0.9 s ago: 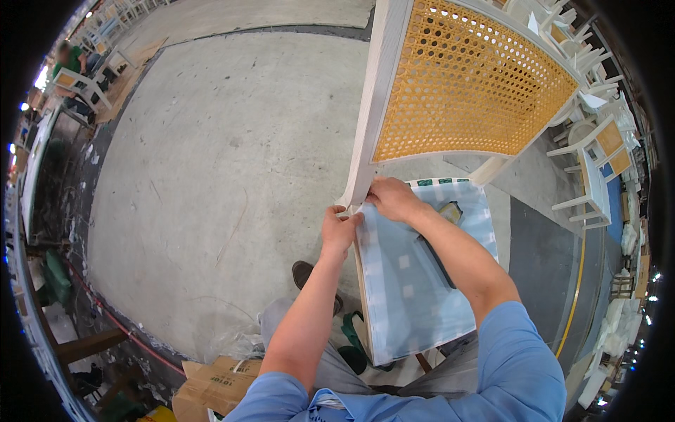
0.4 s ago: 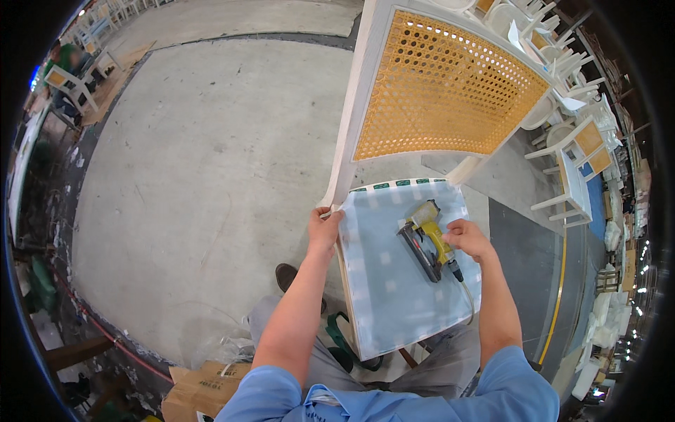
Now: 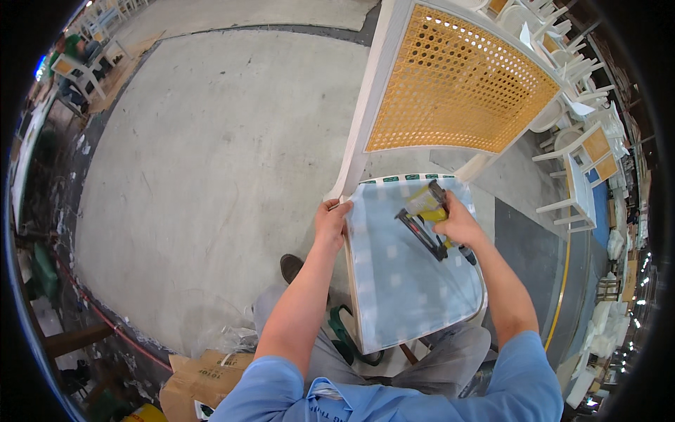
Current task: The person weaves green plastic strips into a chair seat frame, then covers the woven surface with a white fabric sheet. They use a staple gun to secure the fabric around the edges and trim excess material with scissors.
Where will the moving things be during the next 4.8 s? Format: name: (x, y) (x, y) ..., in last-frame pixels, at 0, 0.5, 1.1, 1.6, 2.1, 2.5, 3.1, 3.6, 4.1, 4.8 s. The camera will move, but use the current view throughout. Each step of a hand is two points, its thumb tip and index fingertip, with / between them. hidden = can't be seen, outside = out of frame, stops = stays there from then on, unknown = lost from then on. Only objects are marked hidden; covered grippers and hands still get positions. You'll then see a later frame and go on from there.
white wooden chair with cane backrest: (435, 134) (440, 134) (451, 131) (411, 130) (402, 144) (371, 144) (381, 153) (380, 151) (385, 146) (389, 148)
yellow pneumatic staple gun: (428, 217) (376, 198) (377, 196) (462, 294) (470, 289) (488, 240) (465, 202) (463, 204) (463, 204) (446, 204)
translucent white fabric sheet: (411, 264) (412, 263) (418, 265) (403, 263) (409, 272) (392, 270) (395, 273) (401, 273) stops
left hand: (350, 203)/(340, 202) (349, 200)/(341, 200) (347, 198)/(343, 198) (356, 241)/(351, 238) (403, 228)/(397, 212) (424, 192)/(411, 180) (427, 186)/(418, 187) (425, 183)/(417, 183) (413, 193)/(396, 183) (408, 189)/(397, 187)
right hand: (425, 226)/(428, 205) (379, 216)/(379, 205) (372, 212)/(368, 191) (430, 280)/(427, 275) (440, 275)/(431, 273) (456, 228)/(449, 231) (440, 188)/(441, 194) (438, 191)/(440, 194) (437, 188)/(439, 192) (422, 190)/(423, 196)

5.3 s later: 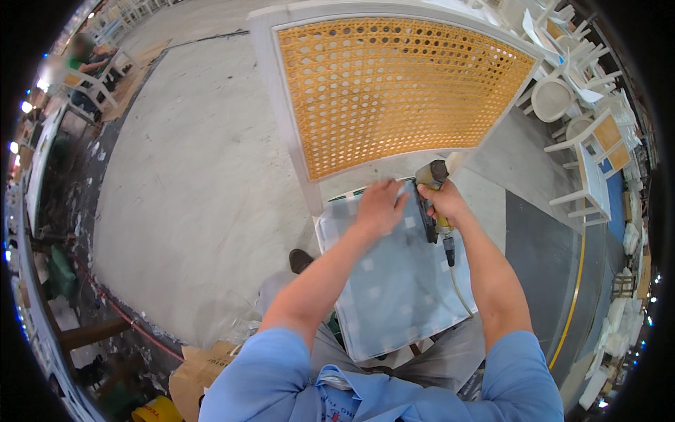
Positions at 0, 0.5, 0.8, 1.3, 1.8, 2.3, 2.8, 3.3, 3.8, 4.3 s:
white wooden chair with cane backrest: (392, 139) (392, 132) (407, 137) (412, 138) (411, 135) (414, 133) (415, 134) (414, 134) (400, 136) (397, 132)
yellow pneumatic staple gun: (435, 198) (433, 195) (443, 199) (371, 216) (362, 215) (359, 217) (355, 216) (454, 236) (478, 236) (555, 303)
translucent white fabric sheet: (395, 269) (394, 267) (404, 267) (407, 268) (403, 267) (405, 268) (408, 269) (407, 273) (407, 266) (409, 263)
left hand: (407, 195)/(401, 182) (335, 202)/(312, 190) (342, 202)/(321, 192) (339, 199)/(320, 191) (338, 202)/(313, 191) (339, 207)/(312, 198) (340, 209)/(315, 199) (347, 213)/(319, 201) (393, 193)/(381, 181) (389, 184)/(381, 179)
right hand: (418, 186)/(423, 187) (416, 184)/(421, 186) (424, 186)/(428, 188) (352, 205)/(358, 205) (341, 207)/(348, 205) (339, 210)/(344, 209) (333, 214)/(344, 208) (432, 232)/(441, 222) (465, 232)/(470, 228) (551, 286)/(549, 281)

